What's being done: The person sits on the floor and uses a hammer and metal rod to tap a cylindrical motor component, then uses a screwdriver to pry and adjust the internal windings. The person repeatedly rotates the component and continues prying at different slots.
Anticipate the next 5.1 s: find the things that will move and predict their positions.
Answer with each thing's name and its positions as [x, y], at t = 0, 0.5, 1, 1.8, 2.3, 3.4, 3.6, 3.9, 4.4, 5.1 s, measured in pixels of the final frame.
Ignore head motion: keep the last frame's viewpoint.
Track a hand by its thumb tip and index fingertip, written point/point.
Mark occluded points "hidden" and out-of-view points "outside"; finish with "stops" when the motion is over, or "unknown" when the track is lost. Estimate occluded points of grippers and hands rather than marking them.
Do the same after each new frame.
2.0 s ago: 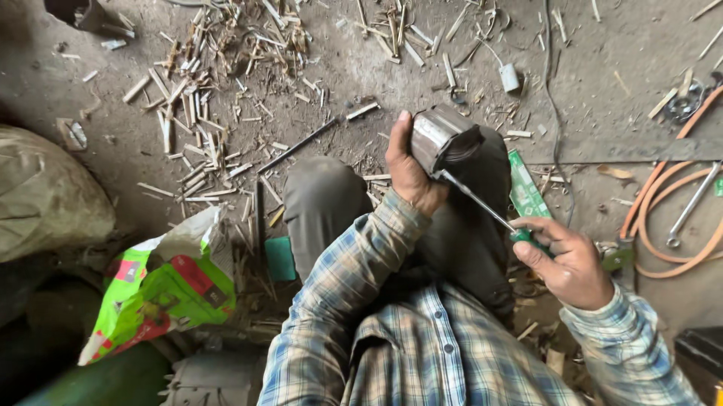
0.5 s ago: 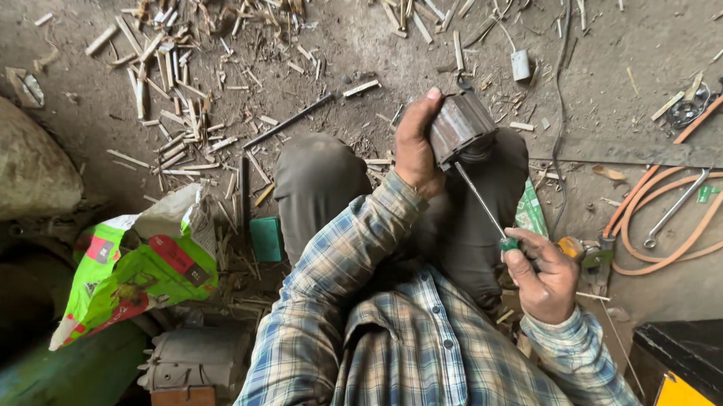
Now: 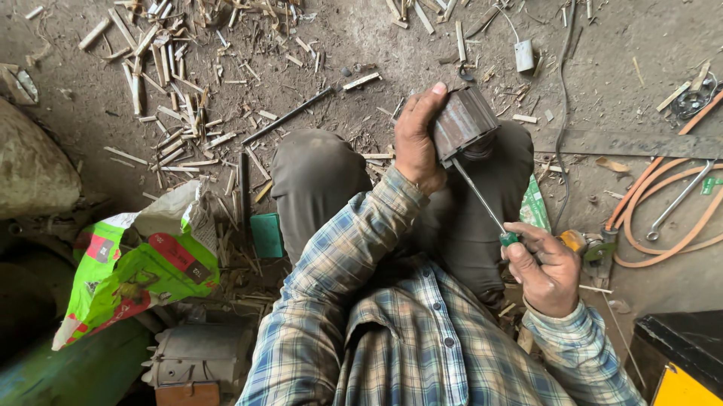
cylindrical metal motor stator: [464, 123] [462, 127] [463, 125] [443, 116] [387, 143] [373, 119] [368, 113] [370, 114] [368, 102] [368, 102]
green-handled screwdriver: [497, 221] [500, 225] [509, 220] [495, 187] [427, 153] [429, 129] [427, 131] [435, 134] [417, 87] [409, 84]
left hand: [435, 89]/[442, 95] [434, 94]/[441, 98] [445, 96]/[438, 88] [409, 82]/[412, 93] [387, 112]/[350, 131] [364, 122]/[356, 122] [370, 120]/[358, 129] [373, 136]/[360, 136] [418, 127]/[408, 122] [398, 91]/[392, 84]
right hand: [513, 248]/[510, 226] [515, 248]/[509, 227] [525, 244]/[521, 224] [516, 217]/[505, 200] [448, 158]/[440, 142] [437, 142]/[441, 129] [436, 143]/[440, 129] [449, 146]/[446, 129] [430, 96]/[430, 76] [417, 87]/[424, 78]

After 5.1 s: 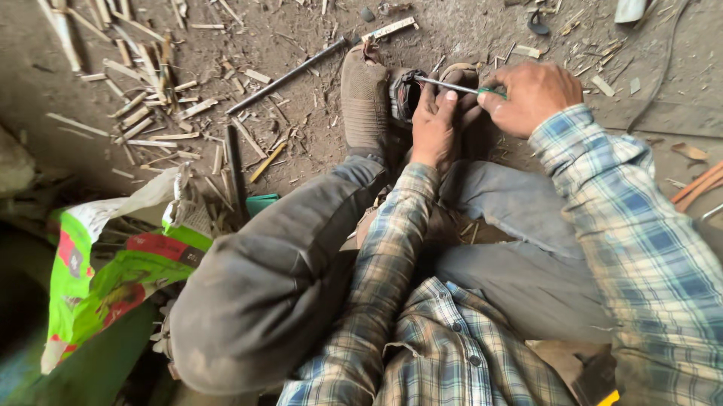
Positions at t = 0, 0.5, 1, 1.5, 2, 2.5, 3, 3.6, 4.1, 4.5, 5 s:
green-handled screwdriver: [469, 90] [465, 82] [467, 81] [458, 83] [454, 81] [452, 81] [463, 81] [464, 80] [457, 72] [461, 72] [455, 74]
left hand: [450, 91]/[437, 70] [450, 86]/[433, 69] [448, 84]/[439, 70] [444, 77]/[459, 73] [448, 76]/[460, 75] [447, 74]/[458, 71] [446, 71]/[460, 68] [448, 73]/[459, 67] [443, 67]/[451, 59] [446, 64]/[455, 56] [459, 73]/[470, 76]
right hand: [482, 99]/[489, 83] [484, 92]/[494, 78] [478, 91]/[495, 83] [470, 88]/[487, 71] [464, 88]/[478, 76] [468, 89]/[471, 84] [473, 92]/[478, 73] [487, 89]/[480, 81] [491, 88]/[471, 78] [474, 83]/[477, 71] [472, 88]/[465, 71]

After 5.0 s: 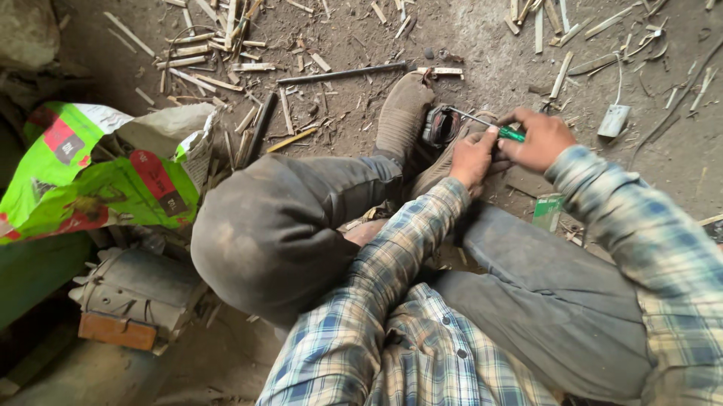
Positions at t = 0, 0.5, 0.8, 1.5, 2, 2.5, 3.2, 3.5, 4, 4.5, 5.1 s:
green-handled screwdriver: [493, 126] [492, 115] [496, 117] [497, 117] [494, 123] [491, 124] [507, 127] [572, 127] [632, 192] [539, 158] [525, 143]
left hand: [496, 127]/[501, 134] [428, 304]/[434, 282] [421, 254]/[421, 234] [427, 288]/[434, 260] [432, 278]/[438, 251] [445, 297]/[444, 271] [432, 255]/[438, 226] [526, 234]/[564, 172] [593, 180]/[613, 166] [510, 150]/[527, 144] [496, 135]/[511, 131]
right hand: [505, 142]/[504, 126] [510, 136]/[518, 121] [508, 133]/[518, 126] [504, 124]/[514, 110] [507, 141]/[504, 121] [505, 144]/[505, 128] [529, 135]/[534, 126] [590, 140]/[605, 138] [622, 181]/[635, 188] [535, 151]/[559, 156] [532, 151]/[553, 144]

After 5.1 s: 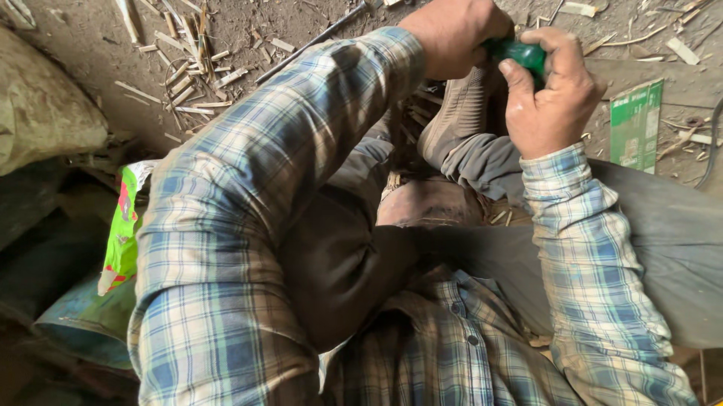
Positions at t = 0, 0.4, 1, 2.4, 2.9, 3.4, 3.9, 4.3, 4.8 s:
left hand: [479, 53]/[496, 39] [477, 57]/[492, 36] [468, 59]/[490, 43] [464, 39]/[490, 7] [453, 41]/[476, 7] [453, 42]/[471, 21] [468, 51]/[475, 46] [480, 46]/[478, 48] [489, 38]/[477, 51]
right hand: [511, 63]/[529, 46] [502, 61]/[522, 45] [488, 65]/[510, 51] [499, 62]/[513, 65] [511, 67]/[525, 62] [512, 55]/[527, 43] [503, 56]/[514, 27] [521, 56]/[535, 46] [517, 55]/[513, 28]

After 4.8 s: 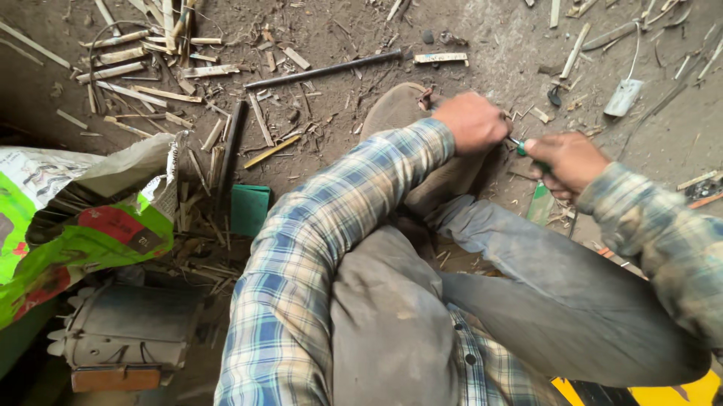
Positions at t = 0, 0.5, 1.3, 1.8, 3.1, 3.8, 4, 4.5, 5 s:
cylindrical metal motor stator: hidden hidden hidden hidden [427, 131] [451, 154] [483, 232] outside outside
green-handled screwdriver: [520, 147] [520, 147] [504, 137] [512, 138] [436, 103] [492, 135] [549, 252] outside outside
left hand: [496, 127]/[480, 131] [488, 132]/[480, 131] [472, 120]/[467, 119] [474, 116]/[482, 113] [392, 113]/[393, 104] [382, 170]/[378, 112] [429, 273]/[458, 169] outside outside
right hand: [527, 155]/[525, 133] [532, 159]/[529, 134] [530, 158]/[513, 124] [562, 144]/[550, 162] [431, 135]/[465, 100] [447, 174]/[469, 119] [481, 266]/[526, 213] outside outside

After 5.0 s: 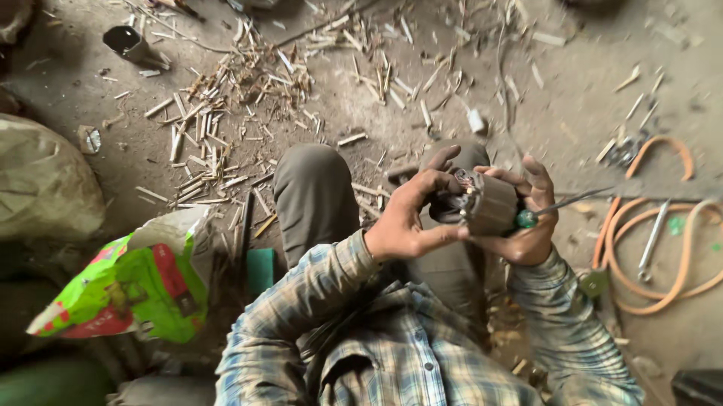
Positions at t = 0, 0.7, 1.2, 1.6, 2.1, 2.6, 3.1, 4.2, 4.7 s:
cylindrical metal motor stator: [477, 202] [450, 206] [425, 193] [415, 186] [415, 185] [413, 187] [413, 187] [417, 195] [419, 195]
green-handled screwdriver: [548, 210] [481, 221] [507, 243] [476, 250] [479, 248] [478, 247] [475, 252] [474, 257] [476, 258]
left hand: [458, 228]/[457, 183] [424, 202]/[424, 201] [400, 186]/[403, 185] [392, 174]/[402, 167] [392, 172]/[404, 162] [388, 174]/[398, 165] [390, 176]/[398, 167] [394, 181]/[393, 180] [395, 182]/[394, 181]
right hand: [470, 235]/[528, 152] [444, 231]/[474, 178] [494, 244]/[501, 227] [482, 267]/[493, 248] [487, 266]/[498, 252] [485, 265]/[497, 251] [484, 268]/[498, 267] [485, 272]/[497, 265] [487, 274]/[498, 268]

